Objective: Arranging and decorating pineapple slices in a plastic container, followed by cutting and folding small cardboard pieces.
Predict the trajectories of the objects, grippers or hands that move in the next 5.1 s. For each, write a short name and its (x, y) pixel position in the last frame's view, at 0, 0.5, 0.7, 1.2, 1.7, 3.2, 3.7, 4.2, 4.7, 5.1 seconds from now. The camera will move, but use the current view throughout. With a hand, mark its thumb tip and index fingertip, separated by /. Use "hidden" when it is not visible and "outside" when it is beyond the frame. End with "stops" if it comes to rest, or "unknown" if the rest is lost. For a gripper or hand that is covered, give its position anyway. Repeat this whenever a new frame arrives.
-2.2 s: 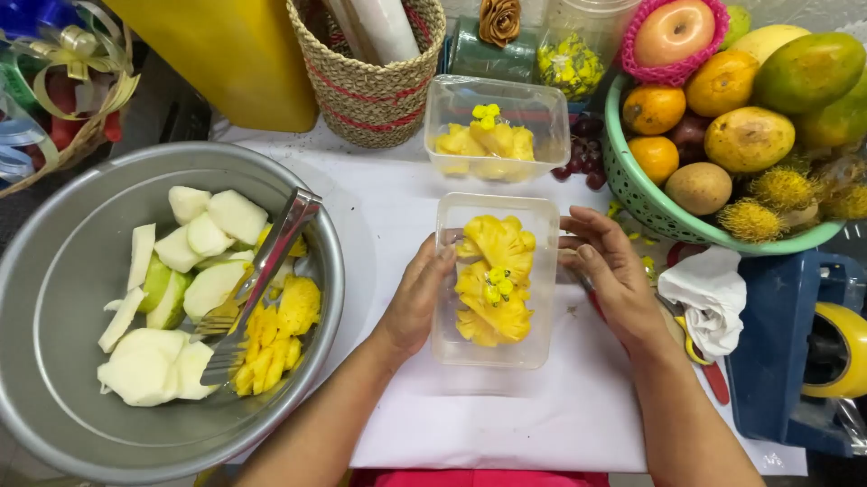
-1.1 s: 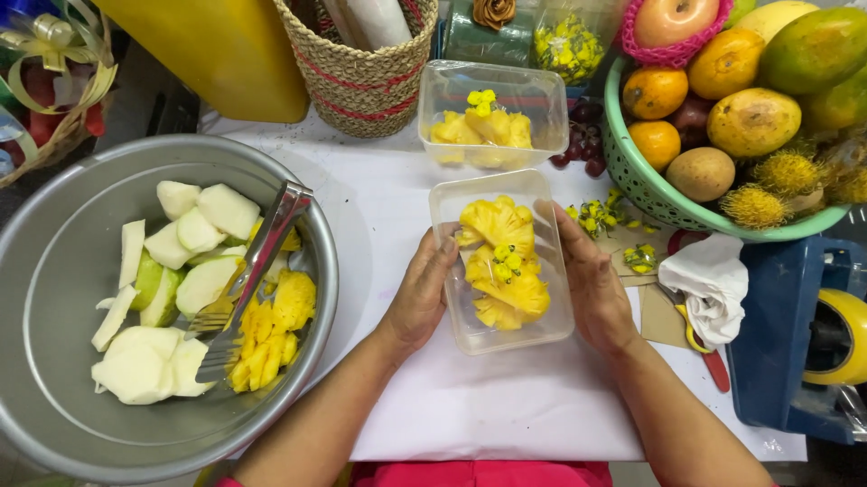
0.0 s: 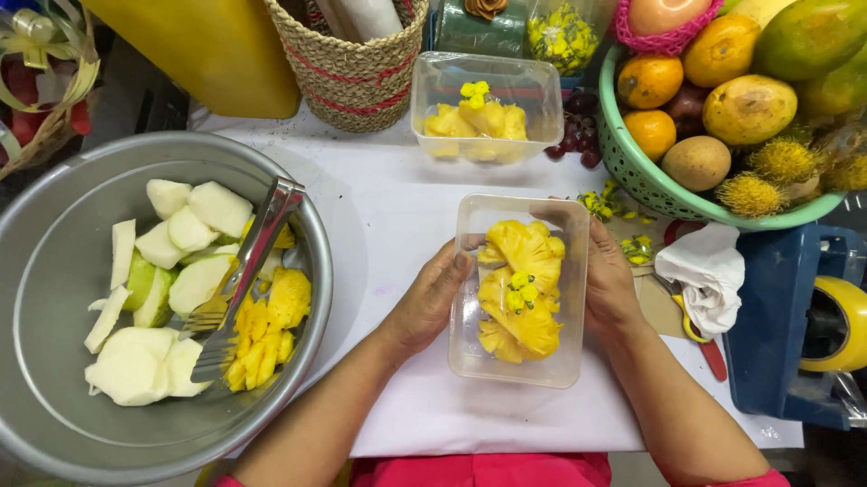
clear plastic container of pineapple slices with flowers: (519, 289) (524, 291) (523, 290) (520, 284) (515, 279) (492, 248) (487, 248) (488, 253) (481, 246) (482, 247)
left hand: (467, 252)/(506, 239) (476, 262)/(467, 193) (481, 265)/(471, 194) (474, 254)/(469, 196) (469, 247)/(466, 197) (426, 220)/(452, 196) (433, 220)/(443, 183) (426, 220)/(451, 191) (425, 217)/(430, 177) (427, 220)/(444, 191)
right hand: (580, 226)/(559, 207) (567, 227)/(551, 196) (566, 227)/(551, 197) (606, 222)/(562, 187) (622, 242)/(554, 181) (612, 292)/(543, 199) (604, 278)/(530, 189) (614, 287)/(536, 189) (594, 268)/(537, 197) (562, 256)/(536, 206)

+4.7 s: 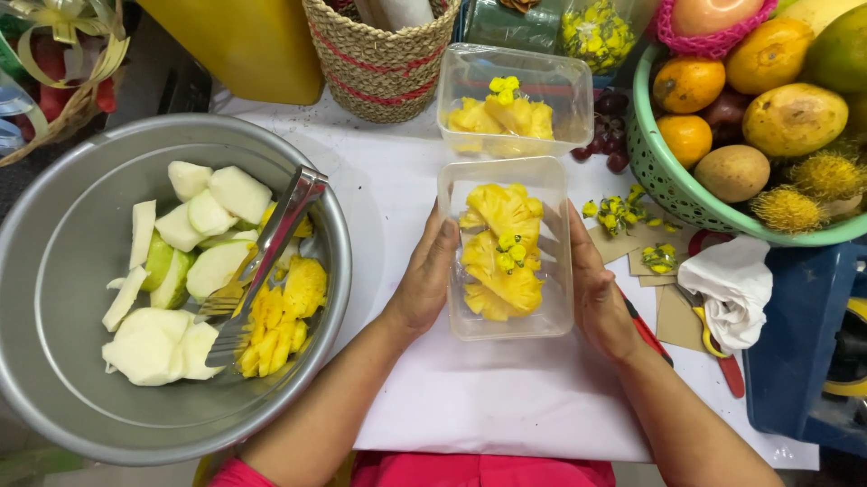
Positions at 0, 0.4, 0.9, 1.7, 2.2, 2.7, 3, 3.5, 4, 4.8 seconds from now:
clear plastic container of pineapple slices with flowers: (505, 249) (505, 249) (514, 259) (536, 276) (561, 310) (558, 310) (528, 289) (547, 302) (546, 300) (540, 320)
left hand: (452, 217)/(456, 175) (454, 220)/(469, 189) (465, 231)/(466, 194) (451, 238)/(502, 207) (473, 329)/(501, 241) (459, 342)/(493, 240) (449, 364)/(456, 246) (476, 391)/(461, 258) (465, 360)/(501, 253) (454, 296)/(515, 267)
right hand: (624, 278)/(563, 200) (587, 263)/(560, 209) (609, 259)/(569, 207) (606, 260)/(579, 210) (654, 288)/(590, 211) (668, 223)/(582, 192) (734, 279)/(619, 172) (717, 274)/(628, 211) (708, 354)/(641, 237) (625, 297)/(577, 176)

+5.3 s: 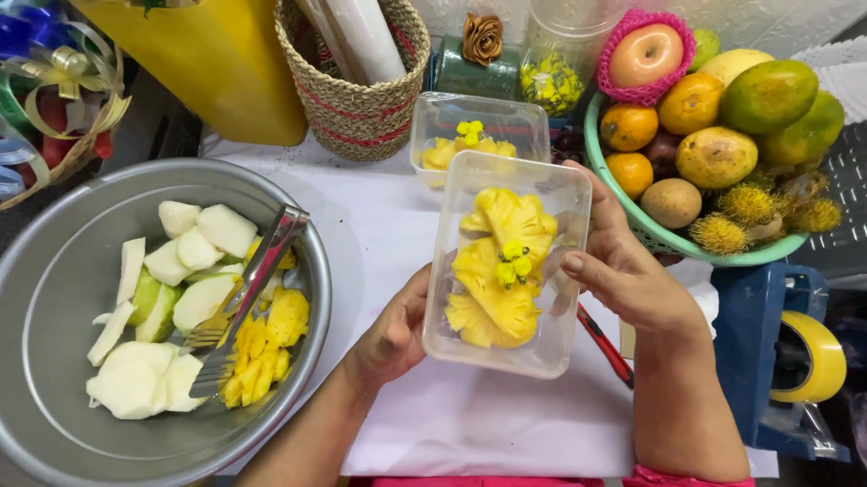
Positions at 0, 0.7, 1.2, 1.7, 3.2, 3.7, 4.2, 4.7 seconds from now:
clear plastic container of pineapple slices with flowers: (507, 264) (514, 310) (497, 271) (488, 272) (468, 287) (470, 284) (503, 166) (503, 118)
left hand: (393, 333)/(474, 255) (396, 337)/(480, 272) (363, 276)/(383, 204) (371, 270)/(392, 210) (349, 264)/(401, 229) (324, 275)/(380, 217) (365, 272)/(422, 228) (408, 276)/(466, 255)
right hand: (565, 259)/(565, 166) (628, 251)/(567, 210) (576, 253)/(555, 182) (566, 260)/(547, 179) (567, 350)/(530, 216) (549, 284)/(525, 216) (575, 183)/(554, 142) (564, 123)/(544, 114)

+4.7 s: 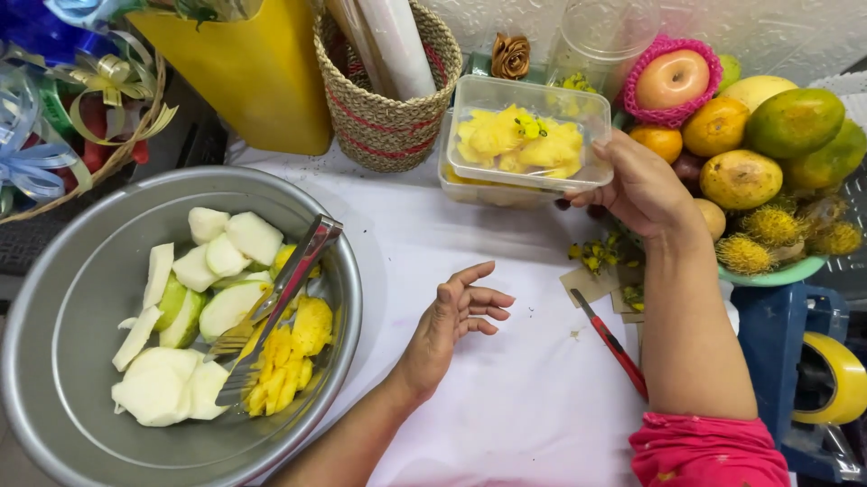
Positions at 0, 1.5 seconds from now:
right hand: (591, 142)/(569, 131) (584, 138)/(613, 130)

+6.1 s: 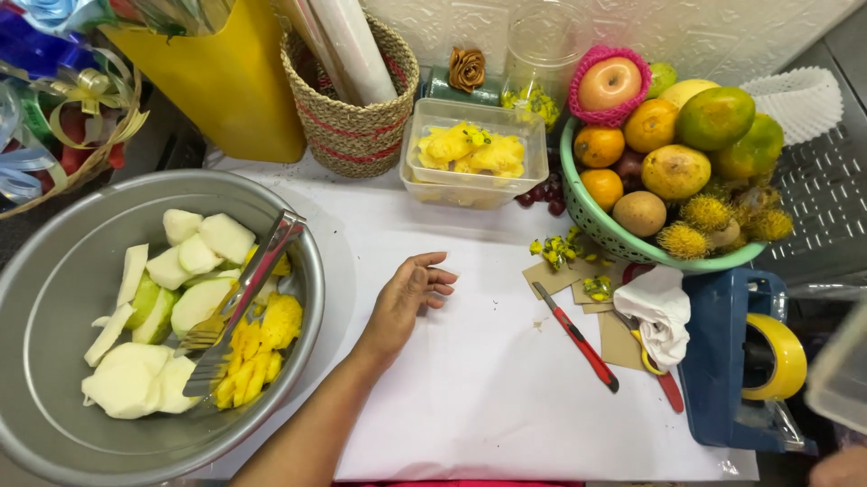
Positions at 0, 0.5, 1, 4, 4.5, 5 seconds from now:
left hand: (418, 266)/(443, 256) (410, 320)/(444, 237) (389, 282)/(437, 230) (395, 242)/(450, 236) stops

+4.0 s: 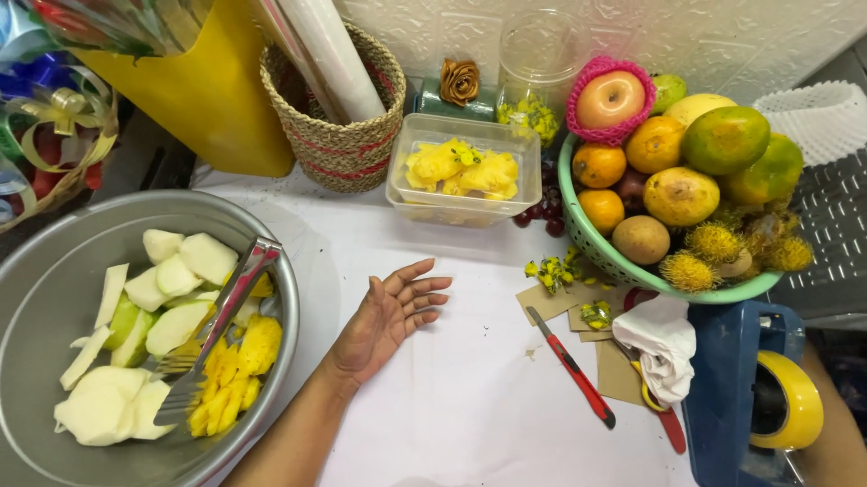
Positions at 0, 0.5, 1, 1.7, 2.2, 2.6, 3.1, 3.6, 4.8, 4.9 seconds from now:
empty clear plastic container: hidden hidden hidden hidden hidden hidden (533, 338) (472, 343) (469, 356) (471, 354)
white cloth: (660, 344) (660, 344) (660, 344) (660, 344) (660, 344) (660, 344) (660, 344) (660, 344) (420, 282) (428, 293)
left hand: (367, 274)/(431, 262) (366, 274)/(431, 262) (366, 271)/(431, 262) (370, 277)/(434, 267) (377, 287)/(441, 276) (392, 311)/(448, 287) (429, 369)/(447, 292) (423, 326)/(425, 277) (429, 323)/(426, 274) (428, 322)/(421, 267)

